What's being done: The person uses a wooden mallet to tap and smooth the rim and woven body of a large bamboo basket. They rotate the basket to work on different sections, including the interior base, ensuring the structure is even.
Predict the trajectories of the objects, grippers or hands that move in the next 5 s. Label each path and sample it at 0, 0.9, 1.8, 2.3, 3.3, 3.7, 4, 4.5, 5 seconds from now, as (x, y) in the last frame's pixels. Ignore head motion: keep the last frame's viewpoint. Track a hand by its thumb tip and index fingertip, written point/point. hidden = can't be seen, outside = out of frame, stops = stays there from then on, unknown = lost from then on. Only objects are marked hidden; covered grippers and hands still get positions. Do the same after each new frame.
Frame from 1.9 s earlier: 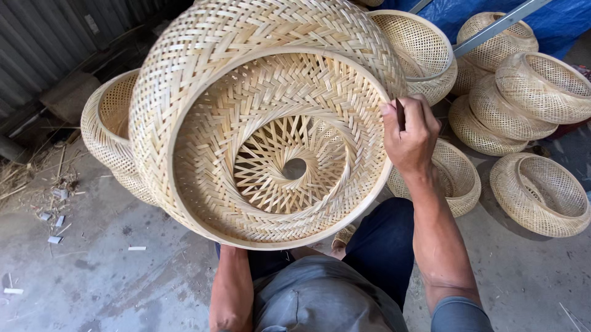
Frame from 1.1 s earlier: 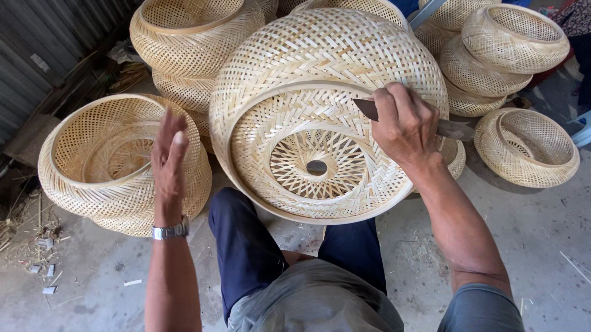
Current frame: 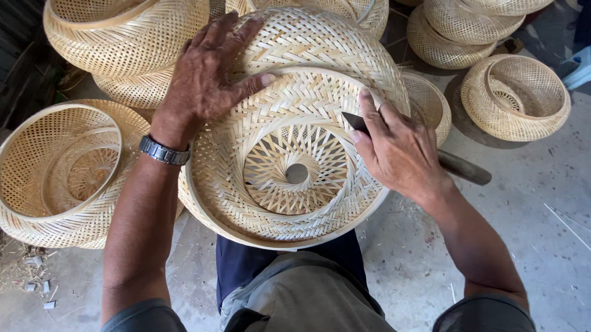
knife with wooden handle: (417, 149) (412, 150) (446, 162) (402, 145) (460, 199) (420, 186) (415, 170) (354, 139) (345, 129)
left hand: (271, 85)/(255, 22) (272, 89)/(257, 29) (269, 86)/(254, 27) (270, 89)/(253, 30) (248, 94)/(227, 35) (236, 90)/(218, 37) (229, 75)/(216, 34) (236, 76)/(221, 35) (237, 77)/(221, 37)
right hand: (354, 132)/(367, 85) (341, 136)/(331, 106) (388, 132)/(399, 91) (334, 137)/(327, 99) (431, 150)/(451, 126) (408, 158)/(414, 143) (405, 157)/(410, 136) (290, 134)/(279, 93) (275, 124)/(259, 92)

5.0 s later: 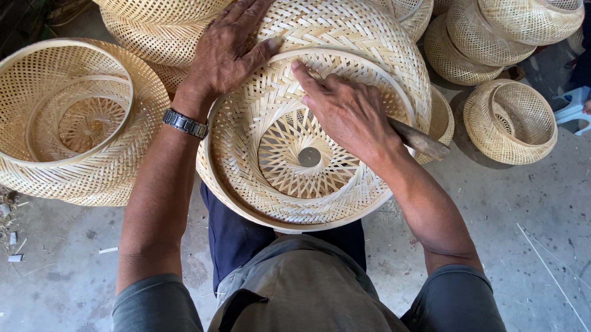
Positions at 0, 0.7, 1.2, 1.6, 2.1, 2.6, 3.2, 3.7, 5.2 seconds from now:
knife with wooden handle: (380, 120) (341, 166) (374, 118) (376, 119) (348, 164) (371, 120) (369, 127) (347, 171) hidden
left hand: (279, 44)/outside (278, 43)/outside (277, 45)/outside (277, 46)/outside (276, 45)/outside (277, 46)/outside (276, 47)/outside (275, 44)/outside (267, 43)/outside
right hand: (307, 103)/(298, 65) (277, 171)/(254, 165) (310, 102)/(305, 58) (306, 104)/(296, 66) (279, 178)/(261, 171) (308, 106)/(300, 63) (314, 103)/(291, 75) (276, 169)/(249, 156) (396, 82)/(429, 47)

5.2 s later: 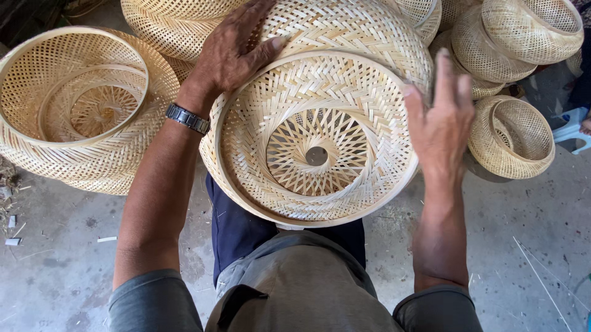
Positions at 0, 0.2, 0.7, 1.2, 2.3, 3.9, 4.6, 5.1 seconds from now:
large woven bamboo basket: (316, 111) (320, 112) (318, 113) (291, 98) (235, 81) (253, 95) (262, 89) (278, 98)
knife with wooden handle: hidden (450, 120) (398, 212) (405, 186) (347, 211) (368, 180) (378, 67) (393, 80)
left hand: (283, 46)/outside (283, 55)/(267, 3) (277, 74)/(257, 1) (217, 67)/outside (144, 65)/(104, 3) (146, 68)/(113, 28) (182, 75)/(118, 9) (178, 63)/(150, 13)
right hand: (404, 92)/(437, 61) (436, 109)/(456, 92) (421, 167)/(395, 176) (418, 130)/(395, 144) (355, 163)/(337, 168) (351, 152)/(362, 136) (363, 43)/(363, 27) (383, 56)/(382, 52)

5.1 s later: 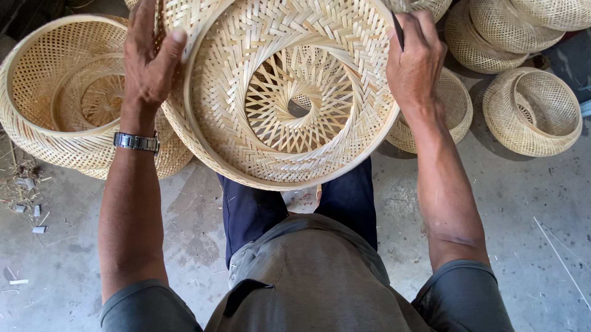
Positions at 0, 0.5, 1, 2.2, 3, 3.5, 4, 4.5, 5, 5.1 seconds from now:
large woven bamboo basket: (282, 74) (292, 81) (297, 83) (307, 89) (311, 92) (306, 89) (307, 89) (309, 88) stops
knife with wooden handle: (404, 48) (418, 59) (436, 93) (376, 198) (335, 143) (327, 133) (327, 134) (314, 178) (308, 166) (321, 152)
left hand: (177, 39)/outside (162, 78)/(192, 63) (163, 41)/(191, 40) (195, 22)/(217, 27) (207, 18)/(219, 10) (207, 14)/(222, 4) (208, 12)/(219, 7) (209, 12)/(217, 11) (205, 17)/(217, 12) (206, 16)/(213, 12)
right hand: (394, 21)/(393, 17) (411, 40)/(407, 43) (424, 81)/(424, 92) (395, 164)/(371, 158) (306, 134)/(309, 90) (297, 126)/(294, 76) (295, 117)/(284, 84) (252, 180)/(226, 173) (275, 158)/(272, 121) (291, 135)/(296, 94)

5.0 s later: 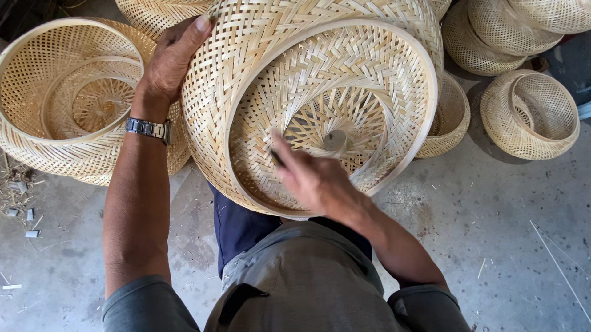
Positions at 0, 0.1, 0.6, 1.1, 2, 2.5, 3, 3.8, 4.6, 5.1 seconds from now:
large woven bamboo basket: (311, 101) (311, 101) (310, 104) (305, 104) (297, 102) (297, 100) (297, 102) (299, 102) (301, 101) (304, 102)
knife with wooden handle: (309, 180) (322, 166) (326, 159) (361, 156) (406, 194) (407, 201) (393, 193) (346, 190) (343, 157) (343, 157)
left hand: (204, 34)/(214, 26) (204, 33)/(211, 26) (204, 38)/(219, 29) (194, 44)/(206, 34) (178, 27)/(188, 25) (184, 30)/(197, 26) (186, 32)/(200, 34) (193, 39)/(202, 29) (196, 39)/(203, 29) (197, 41)/(209, 30)
right hand: (276, 172)/(273, 136) (292, 149)/(297, 108) (290, 141)/(287, 105) (344, 110)/(346, 80) (431, 151)/(409, 136) (450, 164)/(426, 141) (396, 162)/(392, 137) (318, 170)/(325, 132) (296, 142)/(294, 96) (296, 138)/(287, 105)

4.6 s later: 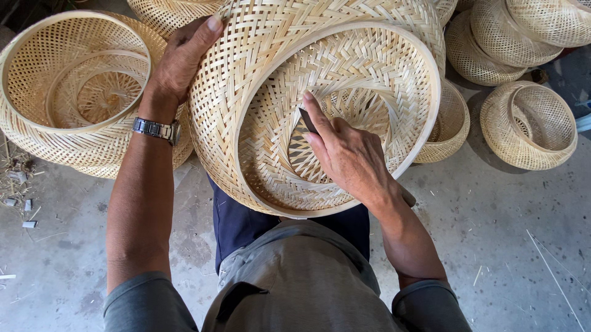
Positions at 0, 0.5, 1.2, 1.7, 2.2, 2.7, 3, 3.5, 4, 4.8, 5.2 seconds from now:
large woven bamboo basket: (316, 101) (318, 102) (320, 102) (320, 101) (321, 102) (321, 103) (320, 102) (320, 96) (303, 104) (305, 87) (300, 87)
knife with wooden handle: (356, 159) (355, 159) (343, 163) (339, 158) (339, 161) (342, 162) (336, 160) (356, 204) (394, 205) (440, 148) (447, 119)
left hand: (216, 34)/(220, 23) (217, 35)/(226, 25) (219, 35)/(228, 23) (218, 38)/(220, 25) (218, 38)/(226, 24) (223, 36)/(229, 23) (223, 32)/(227, 16) (208, 19)/(224, 17) (187, 27)/(214, 28) (156, 92)/(179, 70) (175, 112)/(191, 93)
right hand: (308, 142)/(311, 96) (308, 138)/(303, 105) (295, 147)/(294, 107) (301, 128)/(301, 103) (303, 141)/(307, 101) (302, 140)/(301, 105) (298, 143)/(292, 111) (329, 191)/(323, 176) (406, 167)/(392, 166) (447, 94)/(433, 93) (437, 61)/(426, 54)

